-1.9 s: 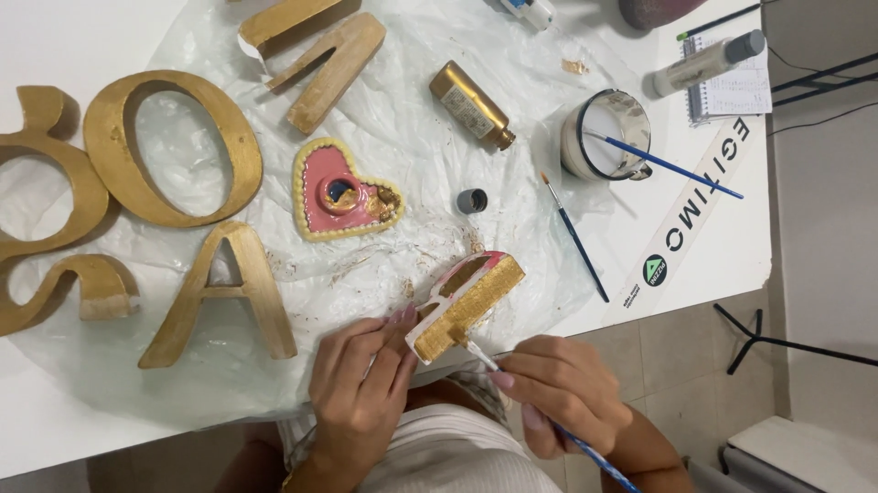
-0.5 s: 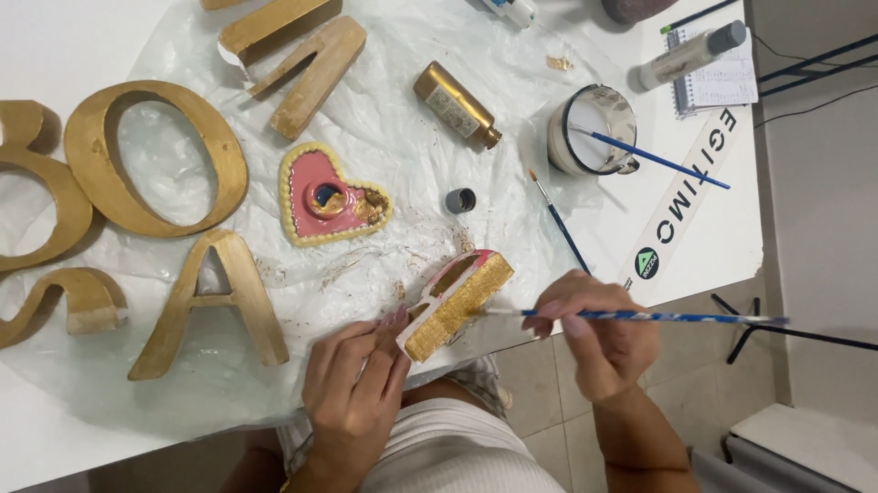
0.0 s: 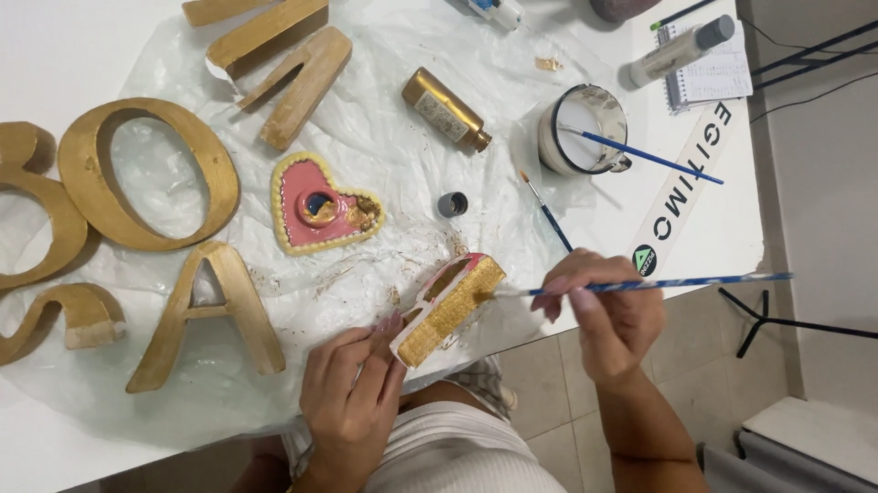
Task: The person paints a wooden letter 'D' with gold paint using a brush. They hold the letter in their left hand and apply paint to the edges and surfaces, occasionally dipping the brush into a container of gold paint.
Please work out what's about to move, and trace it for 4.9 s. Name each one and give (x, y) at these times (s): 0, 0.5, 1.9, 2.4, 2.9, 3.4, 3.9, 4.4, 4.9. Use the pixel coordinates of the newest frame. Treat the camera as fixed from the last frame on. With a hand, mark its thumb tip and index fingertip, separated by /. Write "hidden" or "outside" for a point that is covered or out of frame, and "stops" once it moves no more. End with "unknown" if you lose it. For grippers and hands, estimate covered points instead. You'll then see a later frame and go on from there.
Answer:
partly gold-painted wooden letter: (447, 310) (446, 310) (268, 352) (268, 338) (375, 318) (387, 337) (393, 351) (392, 350) (396, 371)
paint-stained blue paintbrush: (637, 285) (663, 244) (606, 244) (471, 232) (692, 243) (643, 314) (567, 394) (589, 376) (620, 408)
left hand: (396, 339)/(388, 342) (398, 336)/(396, 325) (323, 384)/(300, 364) (345, 360)/(337, 335) (387, 350)/(342, 404) (389, 362)/(363, 337) (377, 365)/(367, 343) (370, 363)/(368, 340) (372, 390)/(350, 350)
right hand: (576, 286)/(554, 285) (608, 246)/(588, 246) (538, 246)/(539, 221) (426, 235)/(423, 226) (644, 240)/(630, 240) (592, 317)/(597, 318) (535, 383)/(550, 377) (553, 361)/(560, 361) (604, 403)/(603, 400)

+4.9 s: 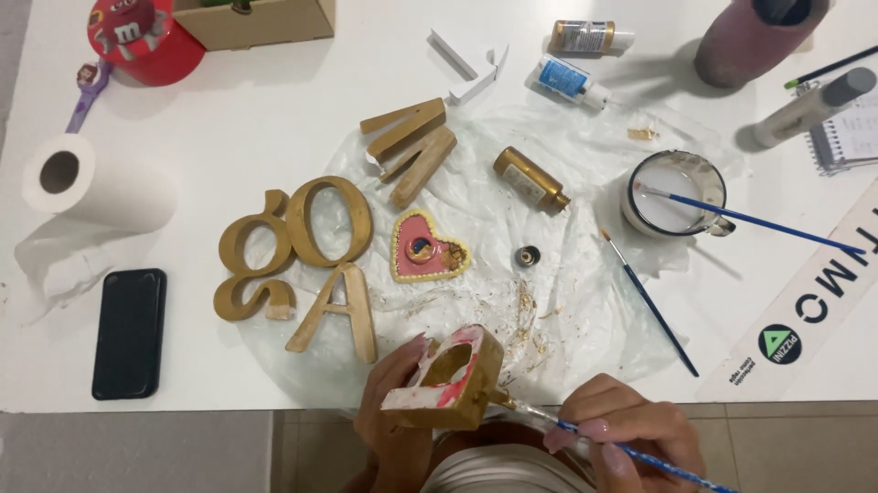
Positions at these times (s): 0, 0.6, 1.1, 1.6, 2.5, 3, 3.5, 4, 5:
partly gold-painted wooden letter: (446, 379) (450, 373) (449, 372) (450, 371) (450, 375) (450, 377) (448, 375) (448, 373) (427, 376)
paint-stained blue paintbrush: (613, 445) (659, 453) (675, 474) (657, 449) (679, 425) (675, 406) (670, 381) (670, 373) (658, 342)
left hand: (422, 387)/(415, 354) (433, 376)/(420, 356) (431, 381)/(419, 354) (438, 377)/(420, 353) (433, 372)/(424, 354) (429, 370)/(428, 355) (425, 369)/(425, 348) (420, 384)/(428, 348) (437, 355)/(424, 353)
right hand: (601, 439)/(593, 431) (592, 429)/(579, 420) (605, 453)/(581, 435) (590, 429)/(569, 416) (611, 400)/(592, 394) (606, 377)/(592, 378) (615, 367)/(596, 361) (616, 359)/(594, 353) (618, 332)/(595, 336)

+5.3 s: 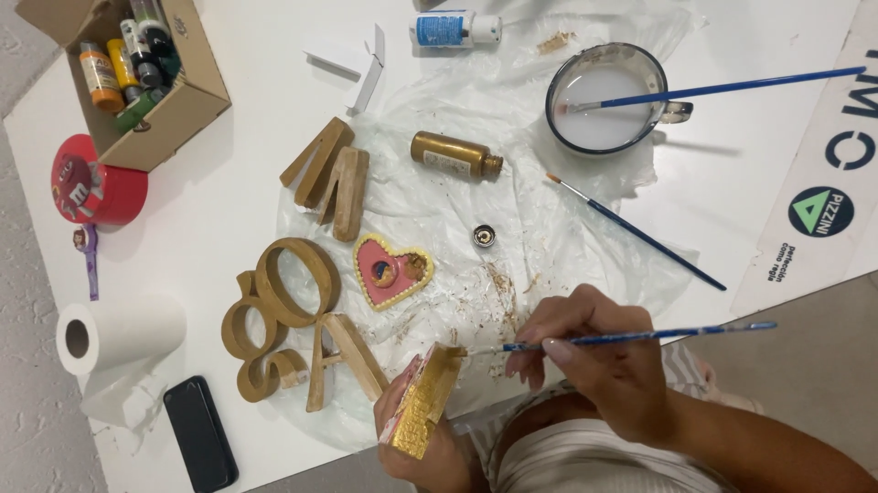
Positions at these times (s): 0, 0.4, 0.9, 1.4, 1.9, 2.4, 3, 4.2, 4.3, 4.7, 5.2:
paint-stained blue paintbrush: (615, 338) (616, 391) (628, 410) (643, 427) (652, 444) (637, 463) outside (630, 472) (626, 470) (654, 444) (663, 433)
left hand: (418, 377)/(415, 375) (413, 383)/(416, 376) (417, 392)/(412, 382) (421, 387)/(415, 380) (445, 386)/(413, 379) (425, 398)/(415, 378) (432, 439)/(410, 377) (430, 387)/(411, 382) (426, 391)/(411, 381) (421, 386)/(412, 381) (417, 388)/(417, 383)
right hand: (550, 343)/(532, 343) (540, 379)/(526, 376) (552, 396)/(526, 391) (562, 417)/(534, 406) (552, 433)/(531, 437) (517, 456)/(502, 449) (509, 484)/(494, 486) (535, 451)/(517, 445) (531, 450)/(513, 443) (562, 423)/(537, 417) (570, 411)/(541, 410)

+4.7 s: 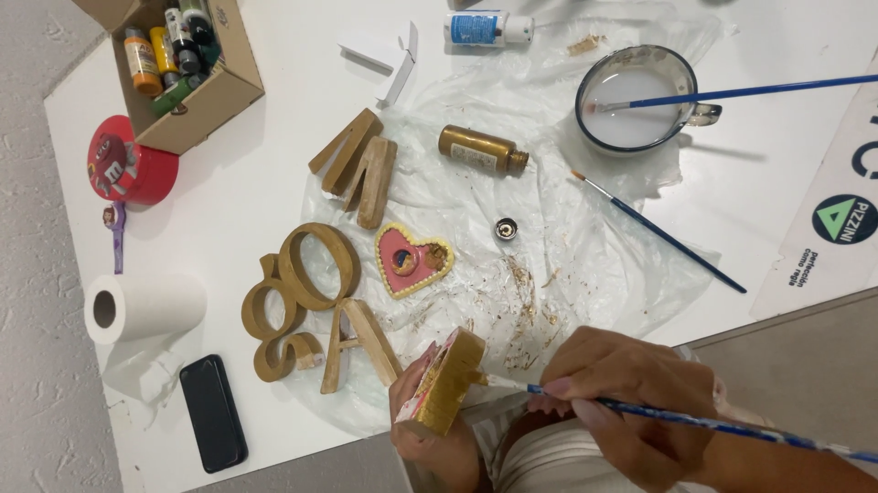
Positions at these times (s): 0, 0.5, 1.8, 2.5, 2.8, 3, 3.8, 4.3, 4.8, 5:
partly gold-painted wooden letter: (443, 382) (443, 382) (435, 387) (417, 385) (418, 384) (422, 386) (433, 381) stops
paint-stained blue paintbrush: (675, 418) (685, 408) (649, 336) (625, 335) (619, 325) (666, 363) (606, 338) (536, 306) (551, 317) (581, 304)
right hand: (583, 398)/(559, 390) (592, 386)/(563, 384) (577, 333)/(555, 333) (554, 334)/(533, 342) (559, 328)/(540, 336) (594, 349)/(567, 349) (547, 359)/(519, 358) (500, 350)/(474, 363) (505, 359)/(475, 370) (528, 349)/(496, 357)

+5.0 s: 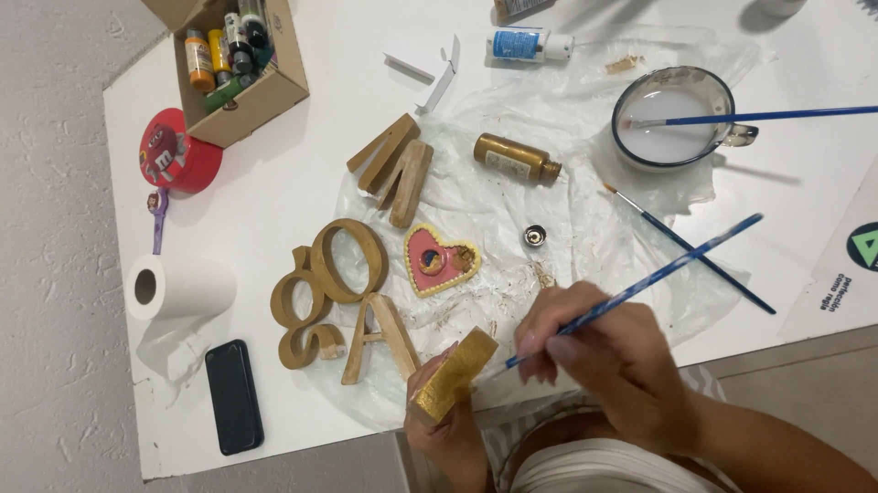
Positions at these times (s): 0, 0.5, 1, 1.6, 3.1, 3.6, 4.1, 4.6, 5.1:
partly gold-painted wooden letter: (454, 375) (449, 380) (452, 380) (467, 375) (462, 377) (460, 379) (459, 380) (450, 381) (416, 393)
paint-stained blue paintbrush: (613, 301) (555, 303) (598, 247) (656, 444) (677, 431) (689, 392) (693, 389) (669, 371) (676, 414)
right hand: (560, 340)/(526, 348) (514, 338)/(487, 359) (542, 294)/(519, 309) (538, 431)/(524, 413) (552, 405)/(537, 394) (568, 376)/(549, 364) (581, 380)/(563, 374) (566, 357)/(549, 341) (563, 404)/(553, 397)

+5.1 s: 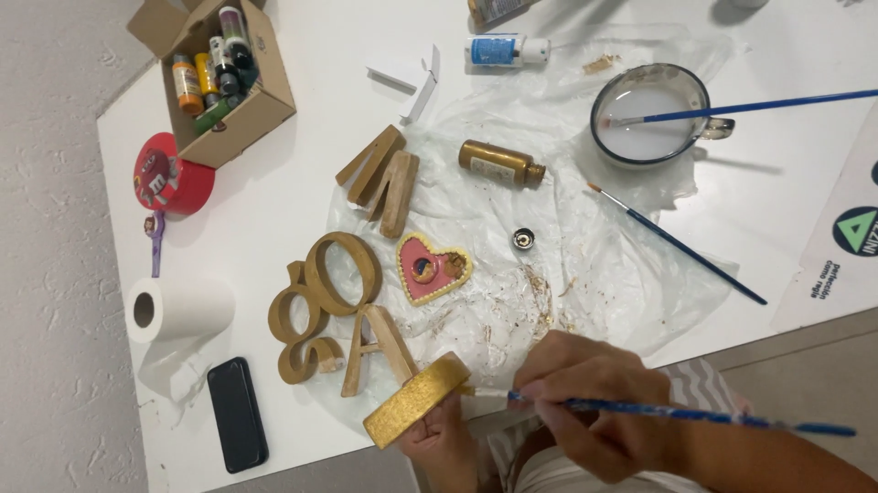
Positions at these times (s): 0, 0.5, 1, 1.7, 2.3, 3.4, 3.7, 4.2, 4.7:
partly gold-painted wooden letter: (416, 400) (401, 405) (399, 404) (392, 402) (405, 389) (422, 375) (414, 381) stops
paint-stained blue paintbrush: (656, 411) (541, 444) (570, 440) (510, 456) (533, 293) (495, 286) (474, 283) (445, 252) (426, 265)
left hand: (456, 387)/(431, 377) (456, 389)/(442, 373) (453, 385)/(448, 375) (454, 397)/(441, 384) (447, 417)/(446, 381) (473, 408)/(459, 357) (454, 415)/(459, 373) (454, 414)/(464, 389) (454, 414)/(469, 389)
right hand: (547, 406)/(535, 399) (499, 433)/(487, 414) (508, 419)/(495, 405) (503, 458)/(500, 438) (484, 339)/(474, 344) (440, 341)/(439, 343) (421, 345)/(417, 349) (406, 312)/(411, 317) (390, 329)/(393, 335)

